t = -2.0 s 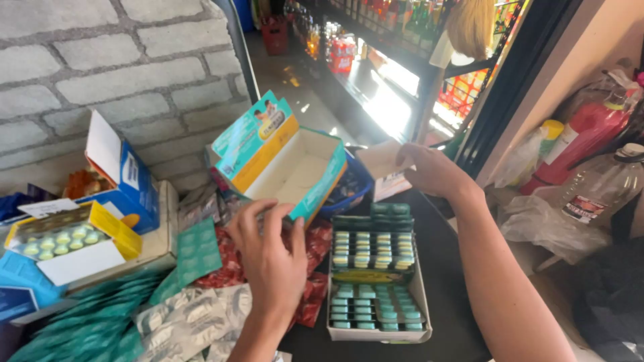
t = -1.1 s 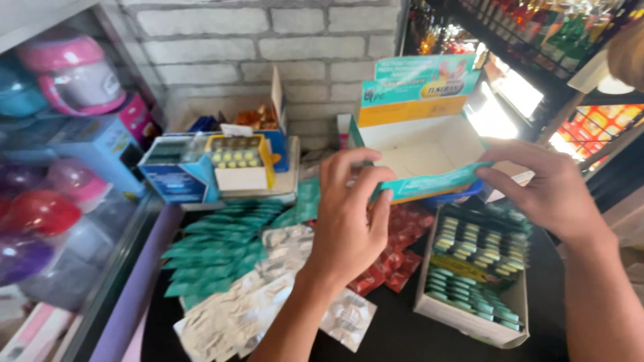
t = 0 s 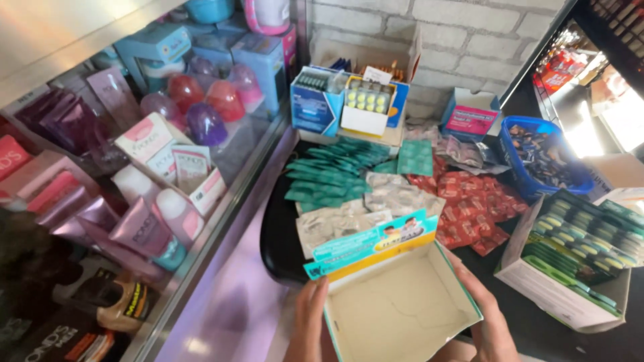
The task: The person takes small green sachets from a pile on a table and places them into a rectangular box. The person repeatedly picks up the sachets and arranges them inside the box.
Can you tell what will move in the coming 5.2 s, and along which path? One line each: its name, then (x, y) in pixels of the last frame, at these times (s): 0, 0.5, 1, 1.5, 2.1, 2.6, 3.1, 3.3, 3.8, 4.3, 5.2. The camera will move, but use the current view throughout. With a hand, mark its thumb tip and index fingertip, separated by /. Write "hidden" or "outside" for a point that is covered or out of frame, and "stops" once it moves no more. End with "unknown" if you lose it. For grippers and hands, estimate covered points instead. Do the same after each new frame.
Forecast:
teal and yellow Tuseran display box: (394, 292) (421, 336) (428, 345) (456, 308) (468, 271) (447, 248) stops
green sachet with silver back: (320, 226) (320, 226) (320, 226) (320, 226) (320, 226) (320, 226) (320, 226) (320, 226) (312, 234) (438, 232) (458, 237)
left hand: outside/(325, 324) (358, 359)/(355, 310) outside/(345, 303) (406, 361)/(398, 261) (424, 317)/(411, 244) (407, 316)/(382, 232) (290, 227)/(286, 205) (287, 226)/(291, 208) (292, 229)/(286, 206) (401, 231)/(387, 186) (424, 236)/(421, 215)
right hand: (449, 302)/(449, 255) outside/(473, 284) outside/(486, 292) (538, 326)/(532, 286) (513, 327)/(511, 315) (451, 295)/(449, 274) (360, 271)/(342, 237) (353, 269)/(335, 222) (343, 262)/(335, 203) (464, 282)/(492, 215) (492, 250)/(508, 212)

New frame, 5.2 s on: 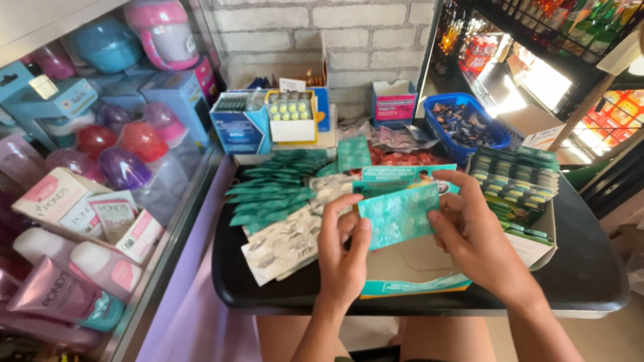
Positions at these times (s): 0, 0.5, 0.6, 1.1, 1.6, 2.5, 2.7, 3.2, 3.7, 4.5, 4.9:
teal and yellow Tuseran display box: (413, 256) (413, 256) (411, 248) (408, 240) (408, 236) (415, 233) (415, 236) stops
green sachet with silver back: (399, 214) (412, 224) (404, 242) (411, 252) (378, 250) (365, 245) (365, 248) (362, 235) hidden hidden hidden
left hand: (366, 221)/(360, 203) (339, 237)/(359, 208) (341, 232)/(368, 212) (342, 231)/(372, 228) (332, 228)/(353, 214) (343, 220)/(352, 216) (345, 220)/(353, 219) (356, 234)/(360, 222) (363, 290)/(367, 257) (359, 290)/(363, 258) (360, 288)/(368, 255)
right hand: (429, 217)/(433, 179) (446, 223)/(450, 202) (435, 236)/(440, 218) (431, 248)/(439, 232) (372, 233)/(370, 204) (366, 246)/(352, 200) (369, 256)/(353, 210) (377, 261)/(369, 230) (374, 280)/(354, 241) (376, 285)/(350, 236) (382, 284)/(356, 232)

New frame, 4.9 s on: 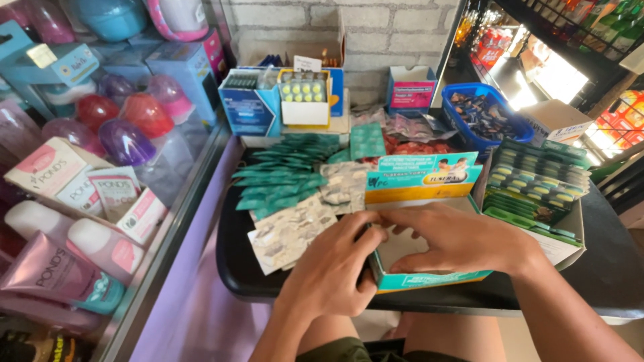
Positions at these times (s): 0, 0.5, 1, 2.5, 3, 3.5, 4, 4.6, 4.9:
right hand: (393, 269)/(367, 214) (397, 274)/(372, 223) (399, 275)/(376, 232) (399, 278)/(374, 236) (398, 278)/(375, 236) (399, 278)/(377, 234) (400, 280)/(377, 236) (397, 278)/(375, 236) (398, 276)/(373, 232)

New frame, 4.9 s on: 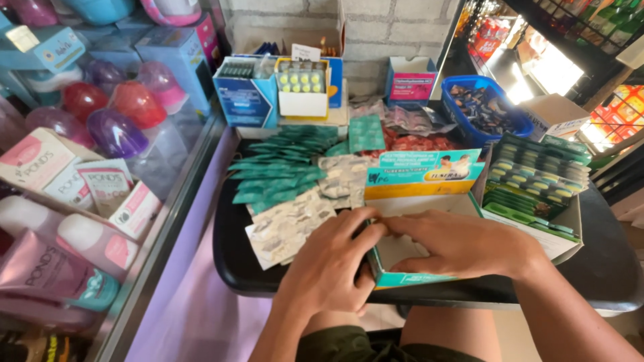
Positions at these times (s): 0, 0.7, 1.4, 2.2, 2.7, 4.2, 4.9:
teal and yellow Tuseran display box: (425, 219) (421, 223) (421, 223) (421, 223) (421, 223) (431, 206) (429, 209)
green sachet with silver back: (277, 237) (277, 237) (284, 237) (289, 217) (395, 158) (382, 244) (382, 244)
left hand: (366, 272)/(380, 232) (340, 267)/(340, 235) (269, 259)/(237, 221) (266, 223)/(234, 198) (354, 181)/(340, 152) (403, 251)/(381, 200) (405, 253)/(385, 219)
right hand: (399, 273)/(374, 228) (385, 251)/(378, 209) (312, 273)/(296, 240) (299, 251)/(295, 206) (432, 179)/(436, 166) (389, 239)/(373, 161) (390, 237)/(366, 179)

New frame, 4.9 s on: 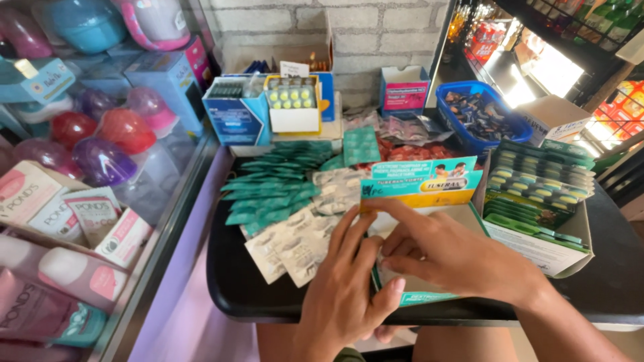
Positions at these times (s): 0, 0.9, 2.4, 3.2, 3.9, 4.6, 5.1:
teal and yellow Tuseran display box: (425, 231) (432, 252) (432, 252) (433, 231) stops
green sachet with silver back: (308, 252) (296, 262) (411, 213) (401, 250) (392, 258) stops
left hand: (402, 279)/(380, 243) (272, 289)/(266, 260) (388, 224)/(387, 221) (371, 238)/(371, 218) (371, 244)/(369, 221) stops
right hand: (386, 263)/(359, 203) (323, 284)/(299, 254) (445, 193)/(448, 173) (403, 243)/(399, 215) (393, 249)/(388, 236) (391, 251)/(384, 237) (389, 257)/(385, 239)

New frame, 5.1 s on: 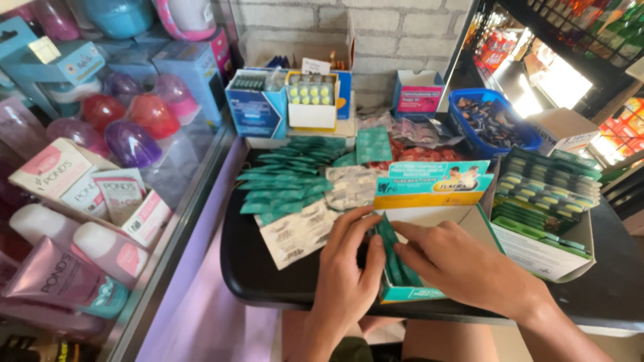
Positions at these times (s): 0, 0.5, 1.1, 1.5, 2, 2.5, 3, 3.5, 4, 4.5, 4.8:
green sachet with silver back: (299, 233) (299, 233) (299, 233) (299, 233) (294, 239) (360, 223) (450, 214) (428, 244) (403, 246) (393, 258) (395, 262)
left hand: (376, 240)/(377, 219) (379, 238)/(380, 217) (371, 246)/(364, 222) (276, 244)/(239, 222) (270, 258)/(227, 220) (342, 263)/(311, 255) (423, 266)/(415, 223) (434, 282)/(420, 240) (408, 256)/(404, 213) (384, 243)/(398, 214) (383, 241)/(397, 226)
right hand: (394, 252)/(390, 234) (402, 247)/(387, 205) (401, 238)/(397, 219) (332, 255)/(313, 224) (303, 263)/(301, 237) (352, 237)/(345, 205) (473, 228)/(464, 207) (445, 260)/(430, 240) (419, 250)/(427, 232) (410, 252)/(413, 231) (405, 253)/(413, 242)

